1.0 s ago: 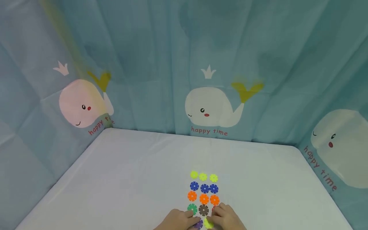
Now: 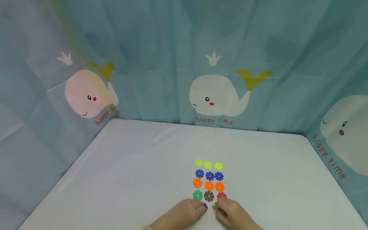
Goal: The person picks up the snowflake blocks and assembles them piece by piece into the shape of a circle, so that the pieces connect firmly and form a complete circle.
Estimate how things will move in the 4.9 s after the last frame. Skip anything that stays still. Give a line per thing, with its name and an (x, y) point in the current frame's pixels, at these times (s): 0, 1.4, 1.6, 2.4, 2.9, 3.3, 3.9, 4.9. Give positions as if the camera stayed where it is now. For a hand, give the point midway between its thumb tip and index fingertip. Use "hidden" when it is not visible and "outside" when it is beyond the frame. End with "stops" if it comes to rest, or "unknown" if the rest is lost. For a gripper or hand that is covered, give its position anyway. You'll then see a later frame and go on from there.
purple snowflake block: (205, 206) (198, 193) (199, 193) (198, 192) (194, 197) (187, 199) (182, 193) (185, 194)
yellow snowflake block: (215, 206) (206, 191) (206, 191) (206, 190) (201, 192) (195, 196) stops
left hand: (203, 216) (193, 197) (194, 197) (192, 191) (195, 197) (190, 200) (186, 199) (186, 199)
right hand: (212, 212) (204, 194) (203, 193) (204, 193) (200, 195) (195, 203) (198, 196) (198, 194)

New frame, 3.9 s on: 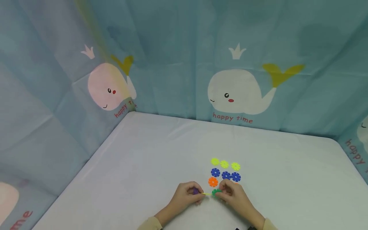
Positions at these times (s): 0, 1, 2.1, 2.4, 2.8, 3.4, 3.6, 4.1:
purple snowflake block: (196, 192) (200, 193) (198, 205) stops
green snowflake block: (216, 193) (214, 194) (207, 191) (205, 190) stops
orange snowflake block: (213, 182) (213, 182) (213, 182) (213, 183) (212, 187) stops
right hand: (213, 196) (213, 194) (207, 189) (210, 188) (209, 189) stops

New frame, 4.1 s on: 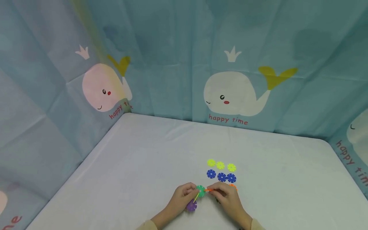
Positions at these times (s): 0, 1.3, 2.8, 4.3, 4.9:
purple snowflake block: (191, 206) (198, 208) (196, 211) (194, 214) (192, 212)
blue snowflake block: (211, 174) (211, 174) (211, 182) (209, 187) (208, 185)
right hand: (206, 193) (214, 198) (208, 181) (205, 185) (205, 184)

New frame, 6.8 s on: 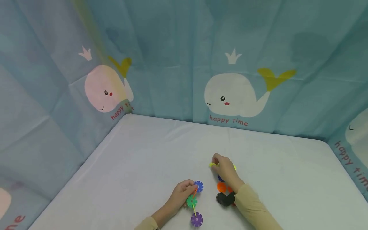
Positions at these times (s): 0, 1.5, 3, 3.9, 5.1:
purple snowflake block: (197, 220) (196, 223) (199, 221) (200, 223) (206, 226)
yellow snowflake block: (194, 210) (195, 213) (197, 213) (197, 214) (201, 220)
green snowflake block: (191, 202) (193, 205) (194, 205) (194, 205) (195, 213)
orange snowflake block: (195, 193) (197, 195) (196, 196) (197, 196) (196, 203)
blue snowflake block: (198, 187) (201, 189) (199, 188) (199, 189) (198, 196)
yellow snowflake block: (212, 165) (208, 188) (206, 186) (207, 186) (203, 190)
brown snowflake block: (221, 199) (221, 199) (215, 188) (213, 183) (207, 186)
right hand: (209, 167) (204, 190) (212, 192) (211, 182) (206, 185)

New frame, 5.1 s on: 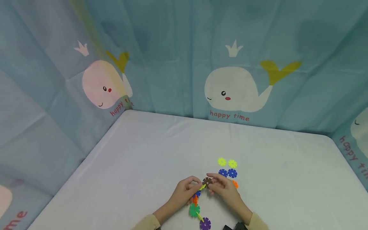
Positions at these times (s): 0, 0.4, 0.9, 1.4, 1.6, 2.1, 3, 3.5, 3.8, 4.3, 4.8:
purple snowflake block: (205, 224) (198, 226) (205, 221) (210, 224) (211, 225) (210, 228) (207, 228) (211, 228) stops
yellow snowflake block: (200, 217) (195, 219) (199, 214) (203, 217) (203, 219) (203, 222) (200, 226) (203, 223) stops
green snowflake block: (194, 210) (191, 210) (193, 208) (197, 212) (197, 213) (196, 217) (194, 220) (196, 217) stops
orange snowflake block: (195, 201) (193, 201) (192, 199) (195, 203) (195, 204) (195, 208) stops
blue snowflake block: (197, 194) (196, 195) (192, 190) (194, 194) (195, 196) (193, 199) stops
yellow snowflake block: (202, 187) (202, 189) (196, 183) (199, 186) (199, 188) (198, 190) stops
brown snowflake block: (207, 183) (208, 185) (200, 178) (203, 181) (203, 182) (202, 185) stops
orange snowflake block: hidden hidden (221, 184) (217, 180) (212, 182) (211, 185) (210, 186) (207, 182) stops
blue snowflake block: (223, 173) (223, 173) (223, 173) (223, 173) (223, 173) (223, 173) (223, 173) (223, 175) (225, 178) (216, 180) (215, 181)
right hand: (205, 182) (211, 182) (218, 187) (212, 184) (208, 185) (208, 188) (208, 183) (218, 179) (219, 180) (214, 180) (213, 183)

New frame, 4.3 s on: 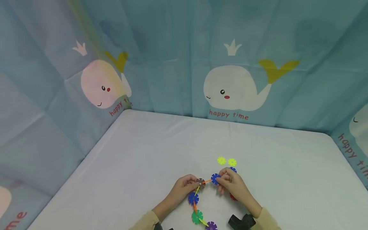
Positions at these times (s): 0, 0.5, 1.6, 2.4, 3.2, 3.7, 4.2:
purple snowflake block: (212, 227) (212, 227) (219, 227) hidden hidden (221, 225) hidden
green snowflake block: (197, 217) (198, 217) (202, 226) (202, 223) (203, 223) (205, 225) hidden
orange snowflake block: (195, 208) (195, 208) (196, 220) (197, 220) (197, 220) (198, 222) (197, 226)
blue snowflake block: (193, 199) (194, 199) (192, 213) (192, 213) (192, 213) (192, 216) (193, 221)
yellow snowflake block: (197, 190) (197, 190) (192, 202) (193, 202) (193, 202) (192, 205) (193, 210)
brown snowflake block: (201, 183) (201, 183) (194, 195) (194, 196) (194, 196) (193, 199) (193, 202)
orange snowflake block: (208, 181) (207, 182) (198, 188) (197, 188) (198, 188) (197, 191) (196, 194)
blue snowflake block: (216, 179) (214, 180) (202, 182) (202, 182) (203, 182) (202, 185) (201, 188)
yellow snowflake block: (221, 160) (221, 160) (221, 160) (219, 163) (211, 183) (210, 185) (208, 185)

